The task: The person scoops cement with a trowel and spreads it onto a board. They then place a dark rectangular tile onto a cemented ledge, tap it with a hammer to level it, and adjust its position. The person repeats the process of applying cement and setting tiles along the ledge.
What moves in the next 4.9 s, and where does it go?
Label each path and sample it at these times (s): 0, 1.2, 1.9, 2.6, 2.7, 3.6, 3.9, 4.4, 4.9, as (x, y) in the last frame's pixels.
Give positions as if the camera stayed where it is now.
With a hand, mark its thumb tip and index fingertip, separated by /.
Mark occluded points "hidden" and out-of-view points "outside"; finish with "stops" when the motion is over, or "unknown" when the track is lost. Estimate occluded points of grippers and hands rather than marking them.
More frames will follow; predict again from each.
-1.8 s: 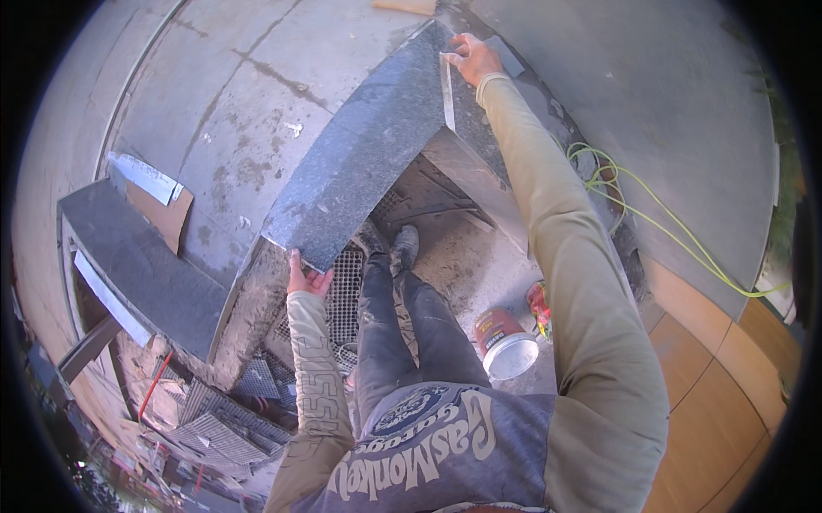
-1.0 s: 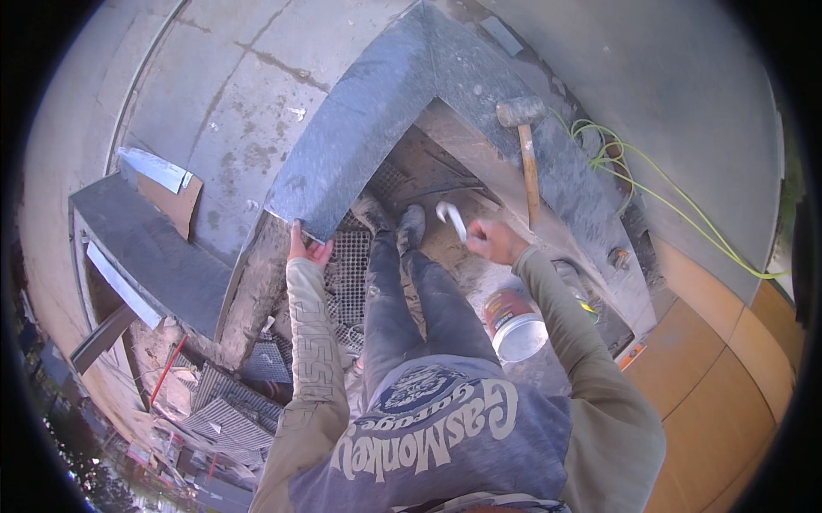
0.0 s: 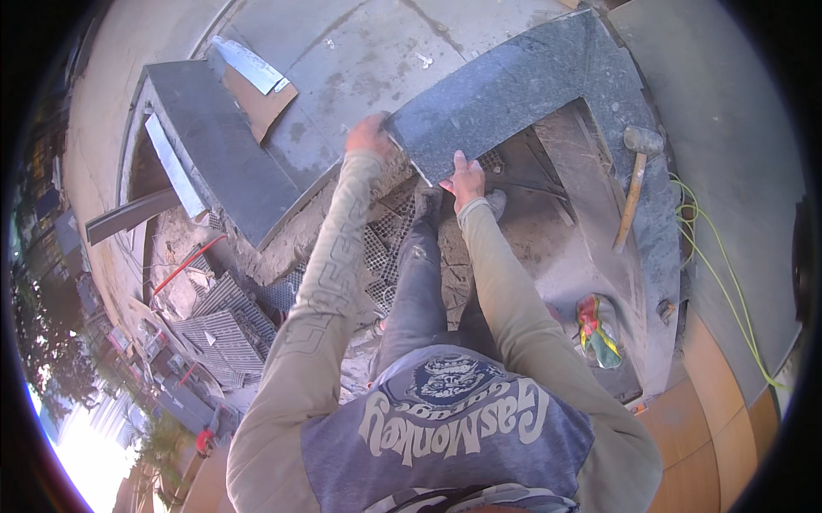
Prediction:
dark gray mitered stone tile: (488, 99) (492, 104) (469, 81) (484, 53) (482, 49) (473, 64) (482, 60) (471, 62) (483, 67)
left hand: (386, 132)/(383, 115) (407, 164)/(401, 127) (420, 178)/(405, 137) (402, 168)/(383, 119) (398, 168)/(380, 121) (406, 168)/(389, 123) (409, 168)/(393, 122) (404, 152)/(385, 107) (409, 150)/(390, 110)
right hand: (460, 153)/(455, 162) (461, 154)/(457, 163) (458, 182)/(449, 170) (445, 192)/(444, 183) (447, 191)/(446, 182) (486, 271)/(486, 268) (500, 281)/(499, 277) (472, 313)/(476, 312) (443, 326)/(438, 323)

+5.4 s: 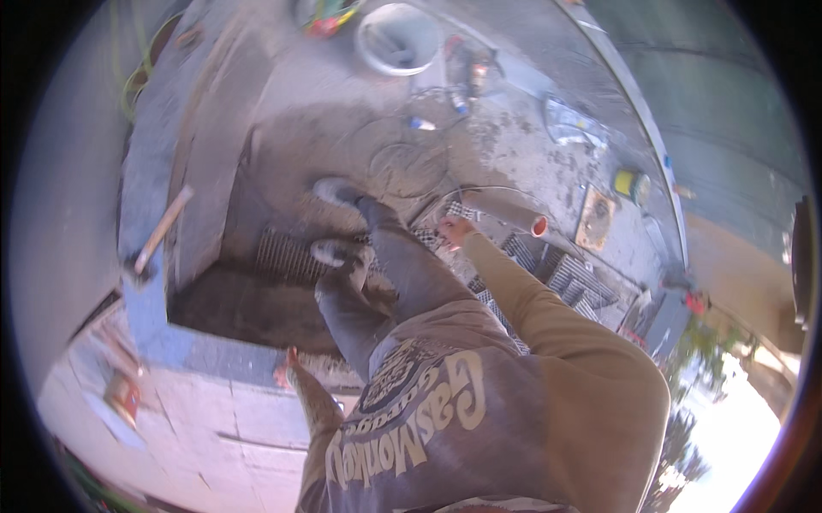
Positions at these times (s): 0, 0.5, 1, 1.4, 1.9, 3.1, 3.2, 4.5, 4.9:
dark gray mitered stone tile: (216, 355) (218, 348) (216, 343) (221, 337) (223, 332) (207, 342) (207, 344) stops
left hand: (293, 346)/(279, 373) (296, 343)/(274, 371) (293, 342)/(271, 371) (295, 343)/(273, 372) (299, 344)/(281, 373) (281, 366)/(290, 366) (280, 368)/(289, 368) (283, 351)/(294, 333) (256, 365)/(262, 352)
right hand: (443, 228)/(442, 229) (441, 226)/(441, 224) (352, 217)/(350, 205) (255, 244)/(259, 241) (190, 273)/(191, 265) (145, 333)/(137, 324) (146, 332)/(137, 324) (139, 331)/(125, 321) (201, 330)/(206, 320)

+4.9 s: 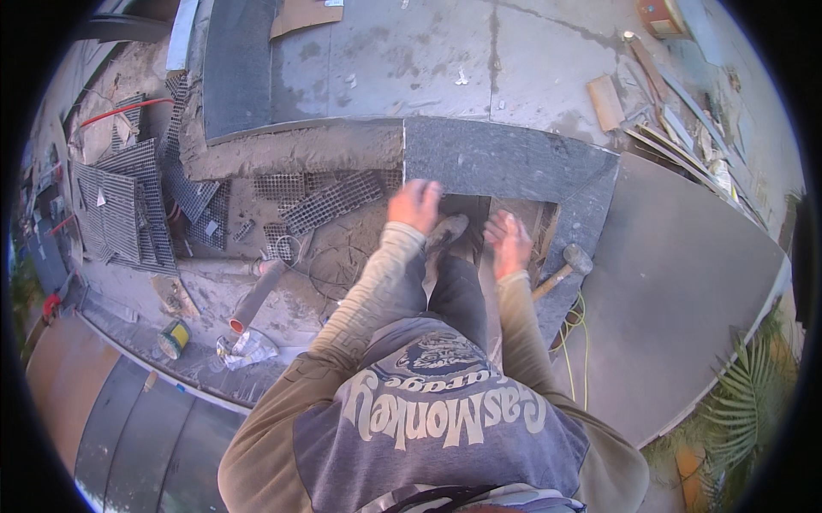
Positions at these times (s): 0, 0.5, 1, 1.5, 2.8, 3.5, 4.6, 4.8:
dark gray mitered stone tile: (501, 159) (501, 159) (501, 159) (490, 159) (523, 163) (530, 169) (502, 149) (493, 154)
left hand: (435, 187)/(429, 192) (485, 293)/(486, 270) (352, 202)/(353, 194) (398, 122)/(389, 130) (507, 143)/(516, 106) (521, 171)/(535, 123) (508, 154)/(512, 118) (379, 136)/(364, 139)
right hand: (509, 214)/(503, 208) (518, 247)/(519, 236) (454, 232)/(446, 229) (435, 186)/(419, 183) (425, 180)/(405, 182) (426, 179)/(408, 183) (425, 192)/(419, 191) (436, 186)/(425, 185)

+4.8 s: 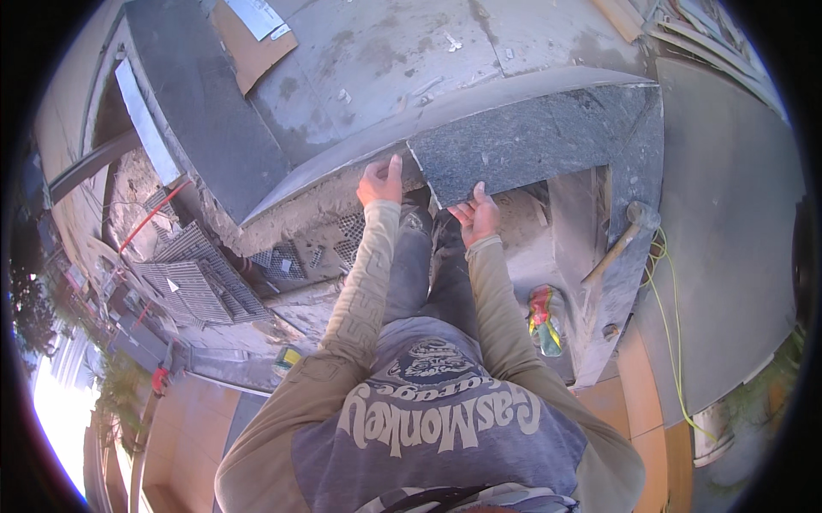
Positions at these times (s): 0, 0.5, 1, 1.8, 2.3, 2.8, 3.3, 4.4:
dark gray mitered stone tile: (527, 141) (532, 139) (547, 137) (531, 134) (540, 128) (564, 137) (540, 127) (536, 130)
left hand: (399, 157)/(387, 163) (411, 134)/(400, 150) (410, 130)/(403, 150) (394, 134)/(389, 150) (398, 127)/(390, 145) (397, 124)/(392, 139) (399, 120)/(396, 138) (409, 119)/(407, 132)
right hand: (480, 184)/(468, 185) (477, 183)/(465, 183) (474, 184)/(465, 192) (598, 58)/(603, 37) (617, 60)/(632, 36) (639, 111)/(678, 96) (595, 217)/(613, 211) (539, 186)/(542, 183)

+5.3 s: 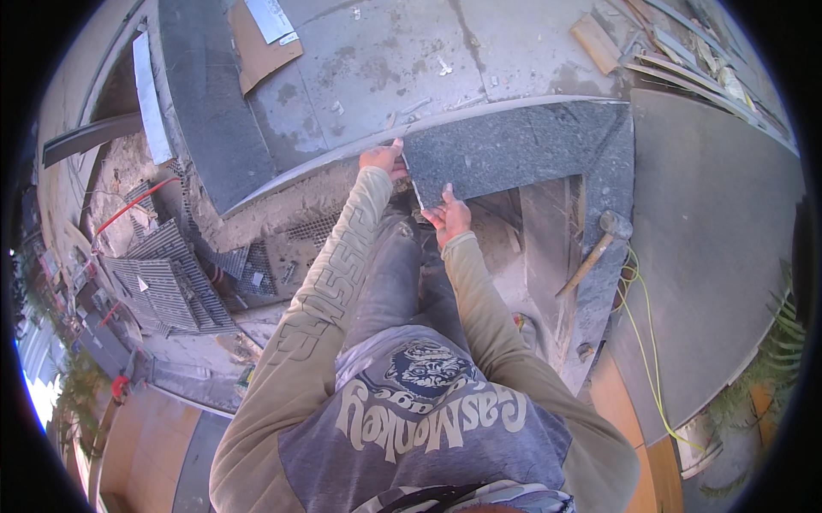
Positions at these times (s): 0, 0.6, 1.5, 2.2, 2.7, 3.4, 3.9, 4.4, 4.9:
dark gray mitered stone tile: (507, 150) (509, 146) (498, 143) (496, 141) (494, 140) (507, 131) (428, 94) (426, 200) (400, 245)
left hand: (401, 138)/(400, 152) (417, 136)/(404, 148) (392, 135)/(388, 147) (388, 130)/(385, 143) (388, 131)/(386, 142) (388, 126)/(387, 135) (319, 165)/(332, 169) (321, 201)/(322, 210) (334, 276)/(336, 267)
right hand: (448, 188)/(439, 192) (467, 175)/(453, 183) (447, 182)/(438, 184) (527, 159)/(525, 164) (525, 160)/(527, 163) (547, 158)/(550, 156) (425, 191)/(440, 188) (437, 234)/(450, 218) (394, 299)/(399, 283)

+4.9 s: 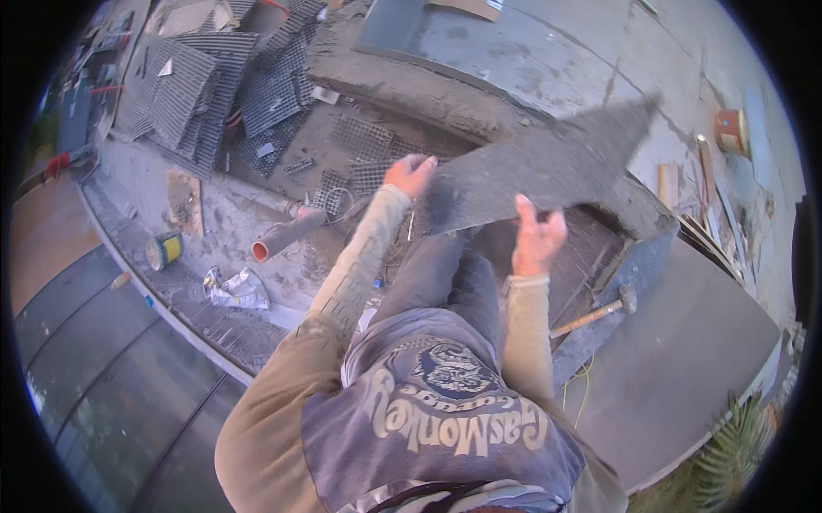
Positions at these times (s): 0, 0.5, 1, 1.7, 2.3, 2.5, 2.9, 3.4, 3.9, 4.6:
dark gray mitered stone tile: (539, 169) (310, 154) (312, 155) (359, 136) (409, 118) (412, 128) (412, 124) (396, 127) (403, 131) (379, 132)
left hand: (432, 160)/(424, 162) (352, 178)/(346, 180) (349, 160)/(344, 162) (387, 136)/(374, 138) (386, 177)/(372, 165) (362, 251)/(352, 243) (345, 285)/(342, 278) (341, 295)/(339, 287) (350, 301)/(346, 294) (364, 321)/(359, 317)
right hand: (523, 197)/(533, 190) (372, 200)/(371, 193) (367, 175)/(362, 166) (391, 146)/(388, 137) (416, 134)/(435, 134) (421, 141)/(430, 142) (431, 132)/(439, 131) (405, 134)/(413, 138) (417, 136)/(426, 146) (394, 126)/(405, 115)

